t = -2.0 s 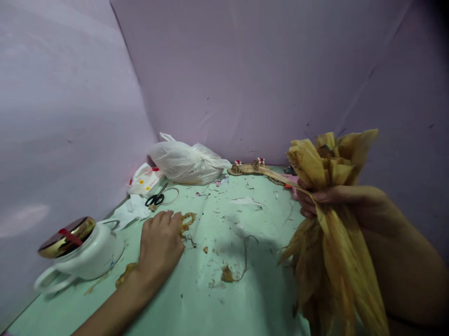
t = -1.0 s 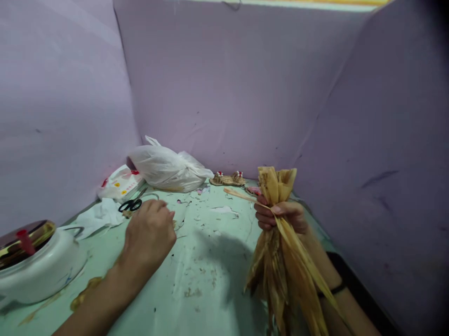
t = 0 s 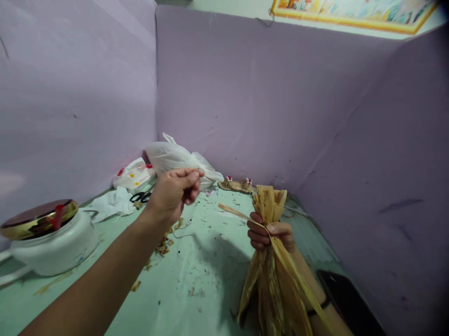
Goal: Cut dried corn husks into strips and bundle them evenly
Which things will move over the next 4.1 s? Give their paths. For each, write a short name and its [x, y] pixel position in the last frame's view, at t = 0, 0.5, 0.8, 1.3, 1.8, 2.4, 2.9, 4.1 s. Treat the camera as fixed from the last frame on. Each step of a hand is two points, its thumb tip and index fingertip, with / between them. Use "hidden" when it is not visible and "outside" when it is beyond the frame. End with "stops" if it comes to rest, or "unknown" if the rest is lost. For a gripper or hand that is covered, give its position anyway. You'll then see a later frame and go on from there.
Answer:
large bundle of dried corn husks: [272, 259] [267, 258] [273, 256] [273, 255] [262, 253] [262, 247] [267, 243] [266, 244]
left hand: [203, 177]/[205, 179] [241, 211]/[242, 212] [198, 172]/[192, 173] [255, 257]/[255, 255] [240, 234]/[234, 239] [213, 223]/[203, 227] [167, 206]/[145, 214] unknown
right hand: [272, 232]/[261, 224] [265, 236]/[253, 228] [271, 231]/[261, 223] [270, 228]/[262, 219] [262, 224]/[254, 214] [268, 215]/[264, 205] [273, 212]/[271, 202] [270, 213]/[265, 201]

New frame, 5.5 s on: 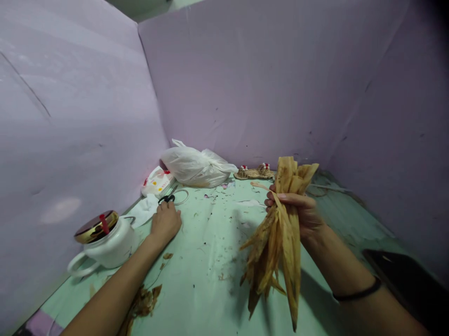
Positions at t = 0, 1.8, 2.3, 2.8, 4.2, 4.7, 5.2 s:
large bundle of dried corn husks: [281, 231] [272, 238] [267, 222] [265, 229] [224, 243] [215, 239] [216, 241]
right hand: [278, 200]/[272, 191] [270, 204]/[264, 195] [259, 206]/[251, 206] [252, 205]/[250, 208] [236, 216]/[237, 222] [240, 220]/[242, 222] [240, 221]/[239, 223]

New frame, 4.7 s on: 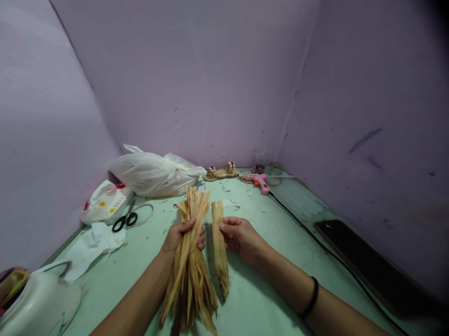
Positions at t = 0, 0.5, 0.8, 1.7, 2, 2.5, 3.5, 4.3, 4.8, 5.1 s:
small bunch of corn husk strips: hidden hidden hidden hidden hidden hidden [378, 186] [238, 254] [309, 206] [257, 247]
left hand: [200, 225]/[201, 229] [203, 235]/[202, 234] [208, 233]/[202, 238] [205, 233]/[211, 219] [204, 229]/[209, 219] [206, 233]/[210, 223] [201, 230]/[205, 221] [211, 237]/[213, 225] [203, 230]/[201, 225] [209, 232]/[206, 225]
right hand: [216, 226]/[218, 227] [216, 228]/[216, 230] [210, 234]/[211, 238] [214, 232]/[218, 234] [218, 236]/[219, 231] [212, 232]/[214, 232] [300, 175]/[293, 184] [215, 230]/[221, 229] [294, 169]/[298, 168] [229, 208]/[237, 212]

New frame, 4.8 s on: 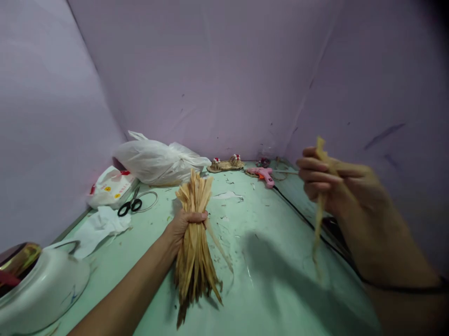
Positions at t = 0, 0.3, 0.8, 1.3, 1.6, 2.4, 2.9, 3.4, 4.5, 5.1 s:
large bundle of dried corn husks: [194, 241] [196, 241] [201, 241] [199, 242] [203, 245] [204, 244] [205, 244] [205, 246] [199, 241] [205, 245]
small bunch of corn husk strips: [321, 198] [262, 236] [256, 248] [251, 238] [249, 244] [247, 253] [247, 253] [245, 253] [243, 237] [250, 250]
left hand: [208, 218]/[206, 213] [213, 219]/[211, 213] [216, 218]/[217, 214] [211, 218]/[216, 215] [215, 224]/[221, 213] [214, 223]/[219, 208] [219, 223]/[222, 207] [218, 225]/[223, 212] [210, 219]/[215, 210] [218, 223]/[219, 212]
right hand: [308, 159]/[313, 159] [236, 197]/[243, 202] [218, 226]/[229, 226] [238, 219]/[236, 209] [226, 212]/[228, 212] [222, 219]/[229, 220] [220, 222]/[227, 221] [223, 224]/[226, 220] [238, 213]/[234, 207] [219, 216]/[227, 218]

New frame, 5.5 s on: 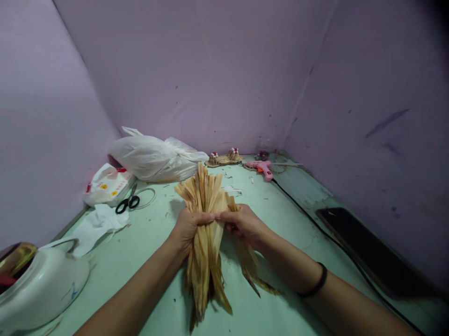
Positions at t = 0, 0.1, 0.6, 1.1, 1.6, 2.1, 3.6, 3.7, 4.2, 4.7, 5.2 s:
large bundle of dried corn husks: [204, 239] [204, 240] [195, 238] [201, 241] [201, 241] [199, 240] [193, 237] [192, 237] [196, 240] [199, 241] [202, 242]
small bunch of corn husk strips: [245, 247] [245, 248] [277, 209] [252, 239] [247, 240] [249, 242] [281, 214] [303, 204] [252, 238] [246, 243] [244, 248]
left hand: [218, 220]/[218, 207] [217, 220]/[217, 210] [206, 212]/[205, 210] [213, 218]/[217, 210] [215, 218]/[214, 217] [209, 219]/[214, 204] [208, 216]/[207, 208] [207, 216]/[209, 204] [211, 218]/[213, 205] [214, 218]/[219, 203] [216, 221]/[218, 204]
right hand: [217, 216]/[224, 219] [217, 218]/[225, 222] [266, 175]/[269, 181] [221, 205]/[228, 205] [221, 213]/[227, 212] [222, 217]/[229, 216] [256, 186]/[254, 180] [277, 170]/[274, 169] [228, 203]/[234, 202] [217, 215]/[225, 214] [217, 223]/[218, 217]

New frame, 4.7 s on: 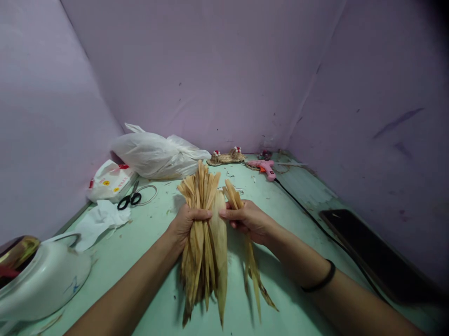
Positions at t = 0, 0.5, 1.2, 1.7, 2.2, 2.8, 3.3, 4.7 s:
large bundle of dried corn husks: [200, 239] [203, 241] [189, 236] [189, 238] [193, 238] [197, 239] [202, 240] [203, 246]
small bunch of corn husk strips: [248, 243] [245, 247] [267, 218] [303, 189] [323, 188] [251, 240] [249, 235] [243, 247]
left hand: [216, 217]/[221, 201] [218, 220]/[220, 202] [204, 212]/[202, 211] [204, 214]/[206, 208] [206, 216]/[209, 208] [212, 217]/[219, 212] [220, 219]/[223, 206] [215, 222]/[219, 216]
right hand: [219, 214]/[227, 213] [219, 221]/[219, 216] [255, 194]/[254, 188] [300, 155]/[299, 164] [299, 150]/[294, 174] [226, 205]/[230, 206] [225, 200]/[234, 201] [219, 225]/[215, 221]

